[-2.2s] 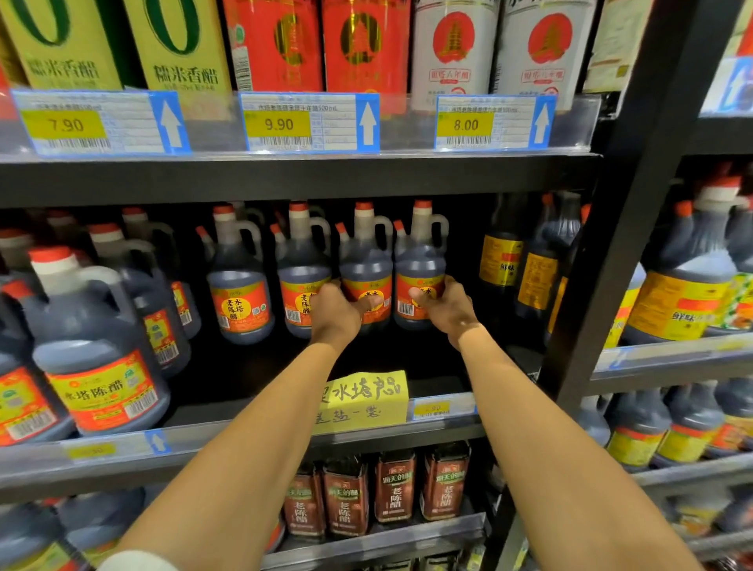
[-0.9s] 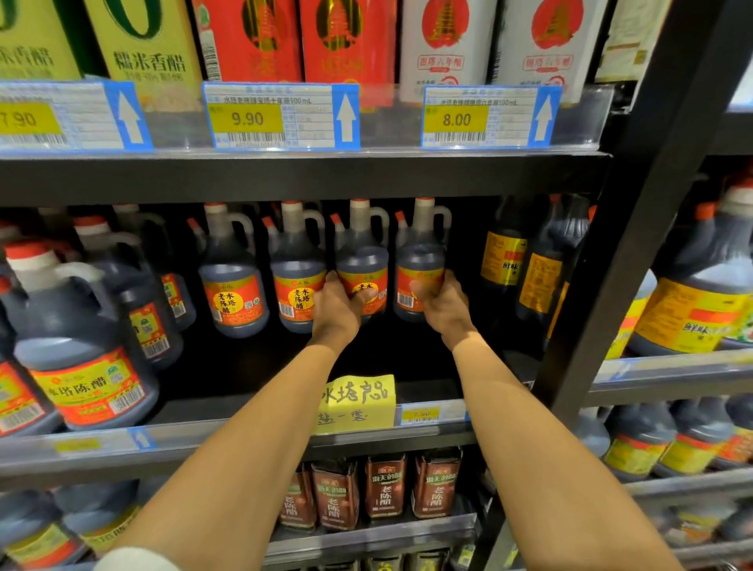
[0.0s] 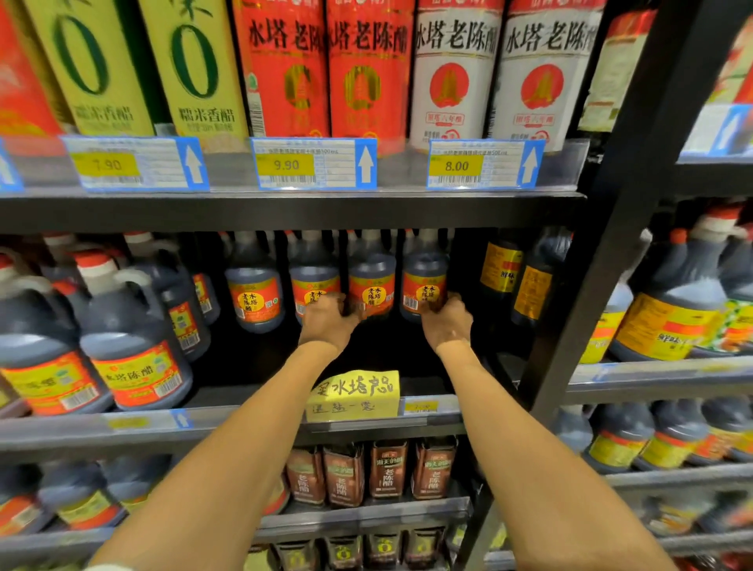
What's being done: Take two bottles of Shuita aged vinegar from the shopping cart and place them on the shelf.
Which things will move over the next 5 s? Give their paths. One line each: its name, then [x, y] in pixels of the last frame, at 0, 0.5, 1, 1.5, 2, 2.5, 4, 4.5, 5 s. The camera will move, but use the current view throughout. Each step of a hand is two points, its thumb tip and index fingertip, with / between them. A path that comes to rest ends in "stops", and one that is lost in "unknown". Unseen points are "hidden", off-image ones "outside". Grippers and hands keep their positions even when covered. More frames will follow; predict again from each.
left hand: [365, 311]/[350, 303] [295, 367]/[281, 336] outside unknown
right hand: [424, 304]/[439, 300] [390, 374]/[423, 340] outside/[163, 472] outside outside outside outside outside outside

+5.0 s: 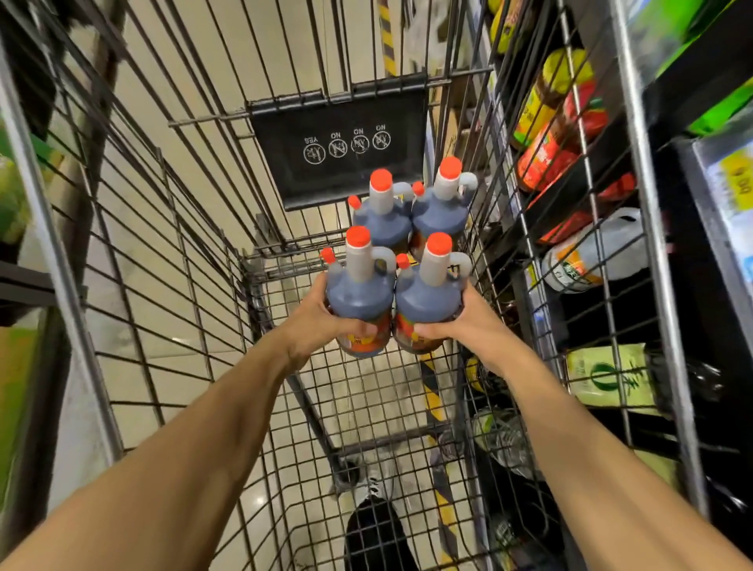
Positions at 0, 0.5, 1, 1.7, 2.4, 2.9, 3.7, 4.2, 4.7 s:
dark vinegar jug with orange label and red cap: [360, 299] [358, 227] hidden hidden hidden hidden hidden hidden hidden
dark vinegar jug with orange label and red cap: [427, 299] [499, 227] hidden hidden hidden hidden hidden hidden hidden
left hand: [375, 336]/[355, 277] [388, 287]/[351, 177] unknown
right hand: [418, 334]/[432, 276] [469, 275]/[520, 172] unknown

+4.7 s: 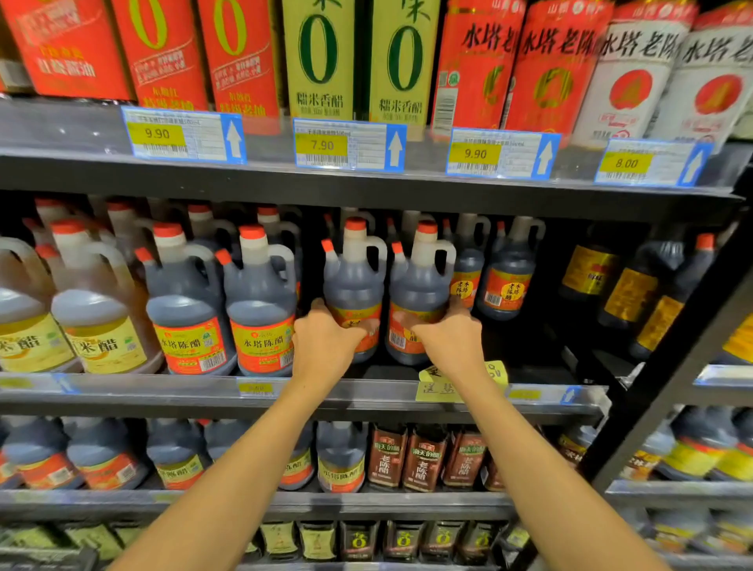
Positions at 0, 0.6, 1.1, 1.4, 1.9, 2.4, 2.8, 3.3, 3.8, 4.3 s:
left hand: [369, 321]/[332, 314] [369, 309]/[331, 302] [369, 310]/[331, 304] [368, 311]/[328, 299] [359, 332]/[333, 335] [225, 412]/[212, 347] outside unknown
right hand: [401, 316]/[431, 305] [397, 304]/[426, 293] [396, 305]/[426, 291] [397, 306]/[428, 293] [418, 315]/[447, 326] [313, 409]/[357, 341] outside/[15, 448] outside outside outside

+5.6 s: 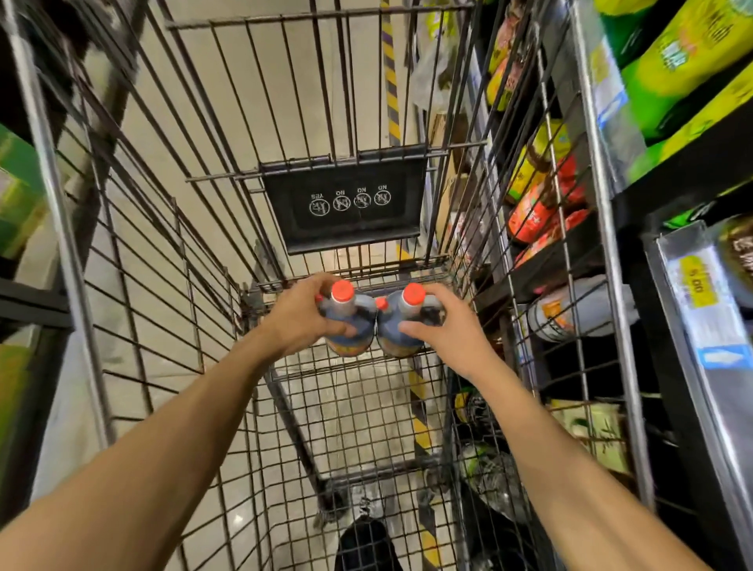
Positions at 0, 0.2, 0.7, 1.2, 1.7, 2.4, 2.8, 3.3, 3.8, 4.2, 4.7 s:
dark vinegar jug with orange label and red cap: [401, 324] [407, 323] [405, 317] [440, 317] hidden hidden hidden hidden hidden hidden hidden
left hand: [354, 332]/[344, 290] [357, 348]/[355, 304] [356, 355]/[354, 314] [372, 360]/[366, 315] unknown
right hand: [403, 329]/[409, 298] [400, 346]/[412, 298] [393, 352]/[409, 309] [426, 348]/[447, 294] unknown

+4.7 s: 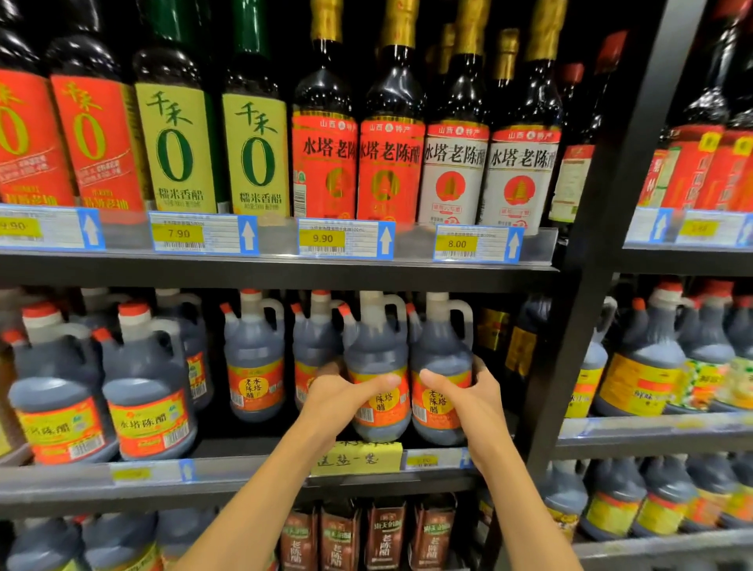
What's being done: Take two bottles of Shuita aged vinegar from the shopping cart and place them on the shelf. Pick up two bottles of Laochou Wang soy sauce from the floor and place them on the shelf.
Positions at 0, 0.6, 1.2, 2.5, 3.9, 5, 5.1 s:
dark vinegar jug with orange label and red cap: [376, 372] [381, 372] [381, 372] [384, 350] [383, 353] [360, 413] [360, 413]
dark vinegar jug with orange label and red cap: [440, 376] [439, 376] [440, 372] [439, 353] [440, 355] [436, 360] [436, 360]
left hand: [398, 379]/[374, 358] [401, 396]/[372, 371] [402, 399]/[360, 411] [395, 377]/[363, 365] [392, 379]/[362, 377] outside outside
right hand: [421, 376]/[443, 351] [425, 383]/[441, 362] [414, 384]/[455, 379] [422, 368]/[448, 355] [431, 372]/[455, 363] outside outside

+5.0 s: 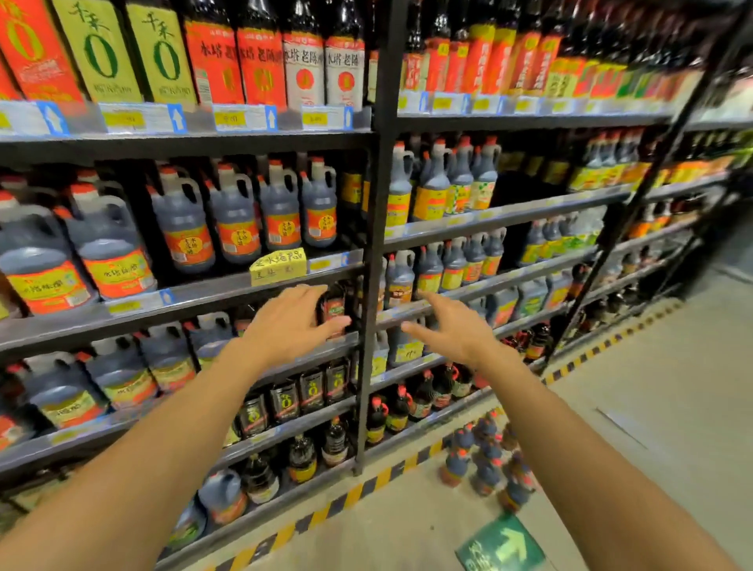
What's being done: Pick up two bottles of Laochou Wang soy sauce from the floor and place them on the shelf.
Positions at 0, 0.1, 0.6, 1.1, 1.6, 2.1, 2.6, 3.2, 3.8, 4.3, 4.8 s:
dark soy sauce jug with red cap: [486, 474] [486, 474] [486, 474] [486, 474] [486, 474] [486, 474] [486, 474] [494, 480] [501, 480] [502, 482] [497, 485]
left hand: [347, 315]/[325, 283] [385, 321]/[365, 289] [590, 385]/[556, 351] [613, 372]/[581, 347] [575, 352]/[555, 338] [557, 407]/[536, 405] [513, 460]/[502, 452] [501, 475]/[497, 468] [507, 479]/[510, 475] [505, 495]/[497, 465] [503, 500]/[495, 480]
right hand: [402, 321]/[414, 285] [441, 332]/[456, 295] [645, 389]/[653, 361] [662, 387]/[667, 370] [614, 364]/[620, 354] [580, 422]/[580, 410] [533, 477]/[534, 464] [524, 487]/[526, 482] [529, 484]/[530, 477] [532, 496]/[535, 481] [522, 506]/[522, 487]

